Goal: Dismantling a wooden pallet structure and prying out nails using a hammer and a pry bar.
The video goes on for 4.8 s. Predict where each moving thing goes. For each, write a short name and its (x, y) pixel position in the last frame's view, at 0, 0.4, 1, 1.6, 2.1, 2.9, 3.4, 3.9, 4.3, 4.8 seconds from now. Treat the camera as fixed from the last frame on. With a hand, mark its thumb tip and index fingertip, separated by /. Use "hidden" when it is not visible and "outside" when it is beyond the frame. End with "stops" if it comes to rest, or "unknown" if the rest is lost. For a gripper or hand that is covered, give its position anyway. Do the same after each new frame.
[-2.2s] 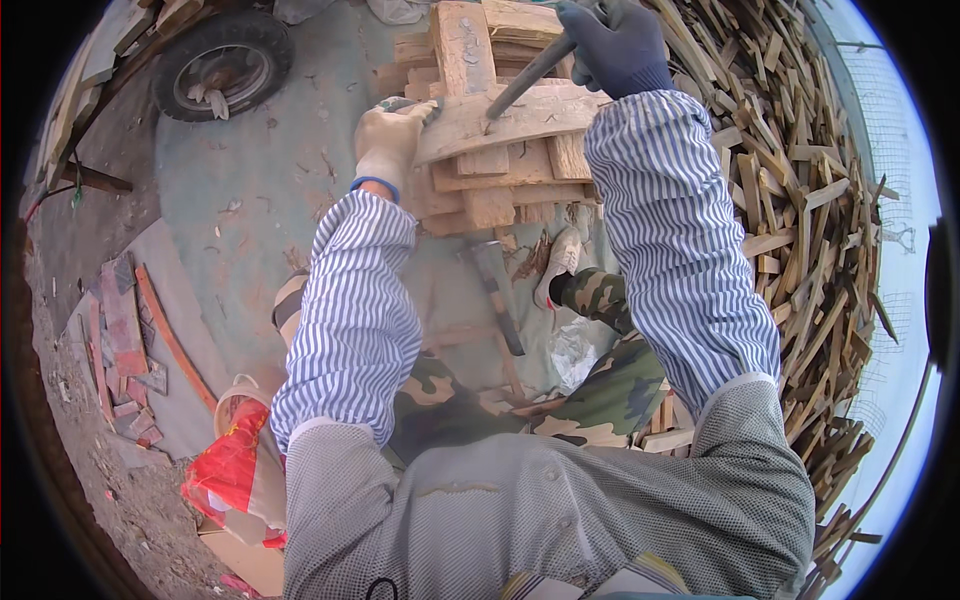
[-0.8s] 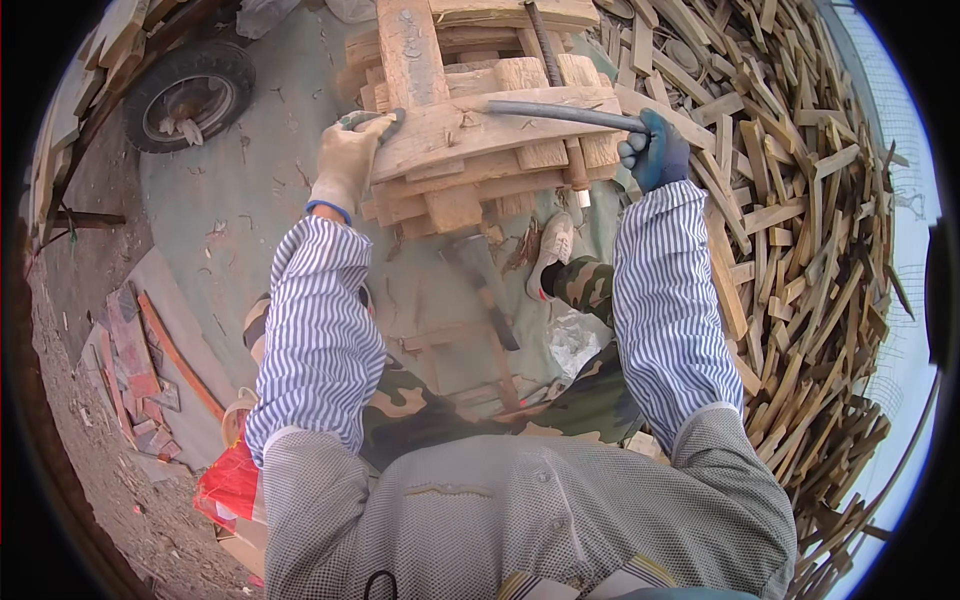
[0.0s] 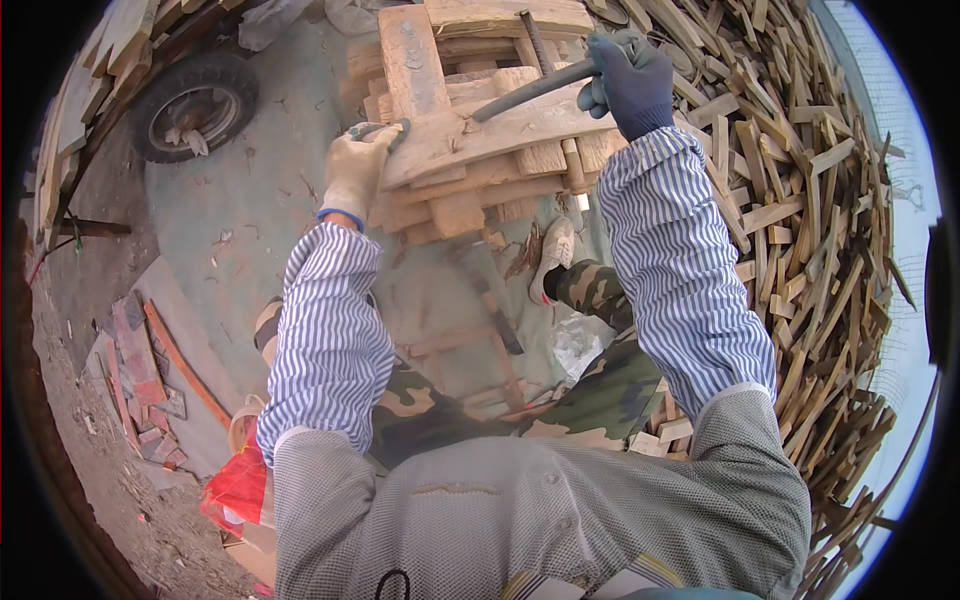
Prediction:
dark metal pipe pry bar: (540, 87) (517, 71) (498, 73) (571, 61) (570, 62) (576, 296) (532, 266) (532, 279) stops
wooden plank with nails: (495, 132) (490, 130) (479, 127) (495, 126) (501, 127) (497, 125) (501, 126) (509, 122) (511, 125) (521, 117)
left hand: (403, 127)/(387, 134) (400, 127)/(384, 130) (400, 126)/(389, 131) (403, 125)/(389, 133) (396, 123)/(382, 132) (362, 104)/(356, 94) (398, 128)/(377, 100) (430, 180)/(420, 107) (441, 175)/(444, 105) (443, 159)/(441, 96)
right hand: (591, 37)/(594, 57) (525, 11)/(540, 29) (489, 19)/(503, 31) (618, 8)/(611, 22) (627, 20)/(621, 31) (612, 302)/(602, 299) (528, 298)/(534, 288) (475, 322)/(484, 309) (472, 319)/(480, 313) (495, 319)/(504, 318)

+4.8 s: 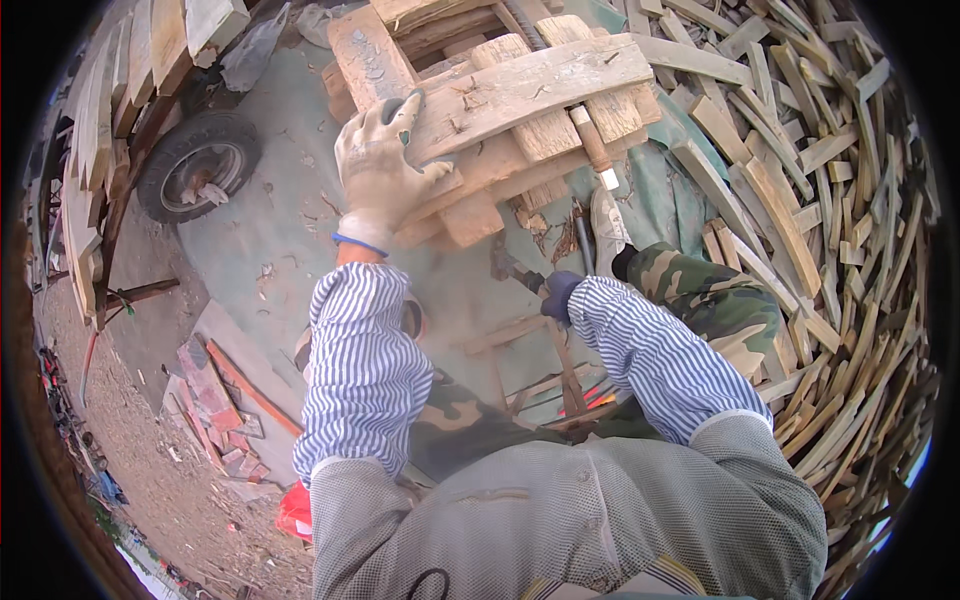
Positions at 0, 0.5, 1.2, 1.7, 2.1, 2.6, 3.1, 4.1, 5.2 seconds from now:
claw hammer: (528, 279) (563, 108) (578, 58) (551, 137) (622, 128) (580, 58) (569, 54) (580, 97) (572, 63)
wooden plank with nails: (518, 93) (504, 94) (497, 105) (505, 100) (510, 99) (502, 104) (504, 102) (518, 99) (507, 103)
left hand: (439, 163)/(415, 97) (448, 154)/(419, 94) (453, 155)/(427, 102) (456, 156)/(428, 98) (457, 165)/(428, 99) (462, 165)/(433, 98) (461, 162)/(433, 97) (450, 168)/(423, 100) (458, 171)/(431, 103)
right hand: (543, 311)/(553, 308) (585, 197)/(594, 172) (587, 127)/(599, 119) (580, 186)/(588, 179) (634, 170)/(643, 173) (638, 91)/(659, 81) (623, 77)/(645, 67) (598, 136)/(618, 136) (616, 89)/(618, 65)

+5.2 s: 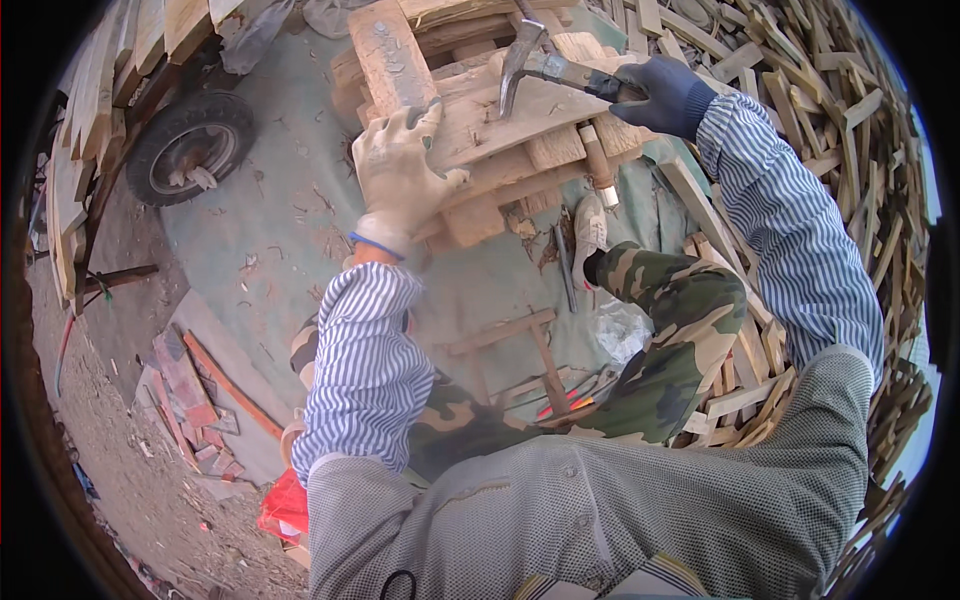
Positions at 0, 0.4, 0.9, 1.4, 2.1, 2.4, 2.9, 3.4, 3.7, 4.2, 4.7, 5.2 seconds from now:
claw hammer: (582, 79) (571, 78) (572, 150) (549, 140) (551, 124) (541, 129) (547, 138) (545, 141) (540, 135) (536, 143) (548, 149) (541, 152)
left hand: (460, 174)/(440, 105) (464, 176)/(440, 110) (465, 167)/(437, 102) (377, 144)/(323, 85) (265, 301)/(106, 289) unknown
right hand: (617, 106)/(620, 83) (609, 102)/(619, 85) (566, 163)/(559, 179) (531, 156)/(532, 175) (539, 154)/(539, 164) (534, 163)/(535, 178) (537, 167)/(543, 189) (534, 169)/(536, 186) (531, 172)/(533, 191) (523, 173)/(525, 191) (521, 168)/(516, 192) (517, 192)/(516, 199)

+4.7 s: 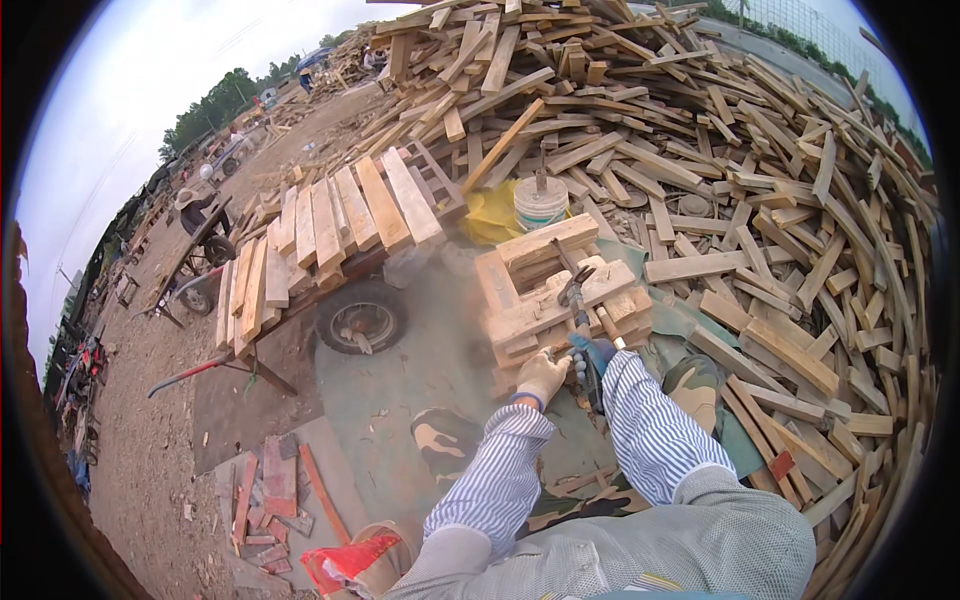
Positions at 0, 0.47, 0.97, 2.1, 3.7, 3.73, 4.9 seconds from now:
claw hammer: (582, 324) (583, 331) (596, 334) hidden (599, 346) stops
left hand: (568, 356)/(546, 349) (569, 369)/(564, 372) (574, 380)/(576, 385) (576, 346)/(592, 321) (539, 303)/(533, 292) (531, 289)/(526, 274) (573, 400)/(565, 381)
right hand: (569, 336)/(569, 353) (572, 357)/(572, 362) (579, 369)/(580, 375) unknown

